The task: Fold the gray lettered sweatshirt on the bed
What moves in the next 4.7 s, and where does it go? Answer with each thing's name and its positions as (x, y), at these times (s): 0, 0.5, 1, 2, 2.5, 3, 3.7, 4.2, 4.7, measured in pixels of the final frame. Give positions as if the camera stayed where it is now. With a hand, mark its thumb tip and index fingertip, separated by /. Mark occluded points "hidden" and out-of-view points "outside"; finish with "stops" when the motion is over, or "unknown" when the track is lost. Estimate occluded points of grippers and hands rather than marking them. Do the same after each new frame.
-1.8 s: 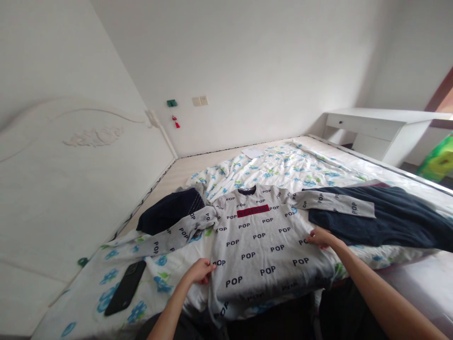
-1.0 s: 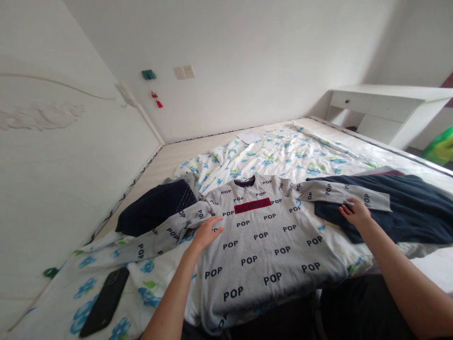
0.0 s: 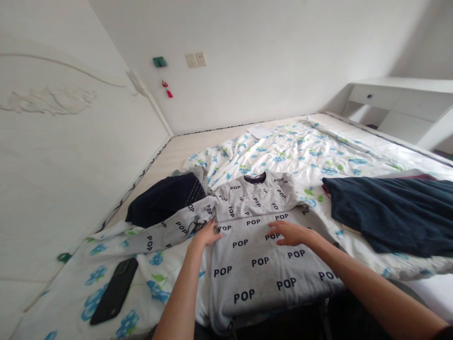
left hand: (220, 236)/(217, 224) (229, 231)/(231, 222) (230, 232)/(232, 222) (228, 228)/(230, 229) (239, 238)/(237, 220) stops
right hand: (277, 245)/(266, 237) (303, 215)/(296, 205) (310, 211)/(307, 209) (311, 203)/(310, 202) (304, 194)/(305, 198) (298, 184)/(302, 190) (309, 205)/(310, 202) (319, 213)/(319, 208) (308, 206)/(311, 211)

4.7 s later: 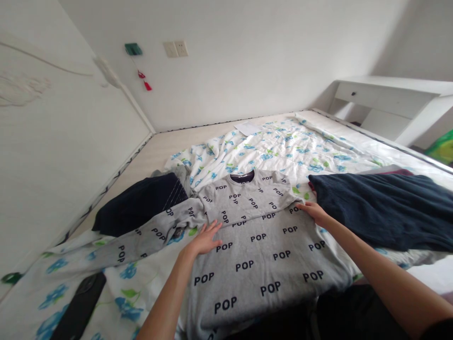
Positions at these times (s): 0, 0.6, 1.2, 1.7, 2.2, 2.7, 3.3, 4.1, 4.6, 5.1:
gray sweatshirt with POP lettering: (253, 239) (253, 239) (255, 240) (256, 242) (256, 239) (255, 240) (253, 248) (254, 246) (254, 245) (253, 241)
left hand: (220, 242)/(221, 224) (222, 242)/(223, 224) (222, 244)/(222, 226) (220, 243)/(222, 226) (220, 243)/(222, 226) (222, 245)/(221, 226) (187, 224)/(187, 217) (107, 242)/(114, 237) (210, 222)/(213, 211) (207, 227)/(203, 224)
right hand: (294, 206)/(297, 211) (297, 211)/(301, 210) (289, 183)/(288, 186) (288, 179)/(292, 181) (283, 189)/(288, 193) unknown

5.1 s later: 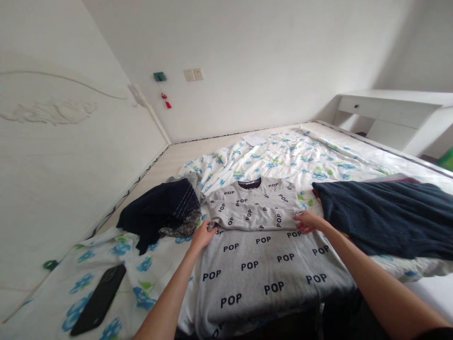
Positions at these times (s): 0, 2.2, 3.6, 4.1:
left hand: (216, 228)/(212, 225) (218, 226)/(219, 225) (217, 213)/(213, 219) (212, 210)/(211, 217)
right hand: (288, 219)/(296, 221) (293, 200)/(296, 199) (295, 203)/(301, 210) (295, 193)/(298, 200)

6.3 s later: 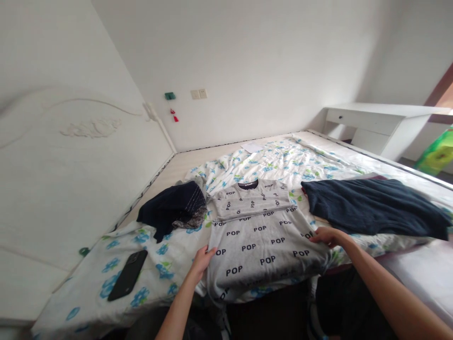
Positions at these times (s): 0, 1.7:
left hand: (221, 248)/(218, 248) (218, 207)/(219, 210)
right hand: (307, 243)/(313, 241) (286, 202)/(288, 201)

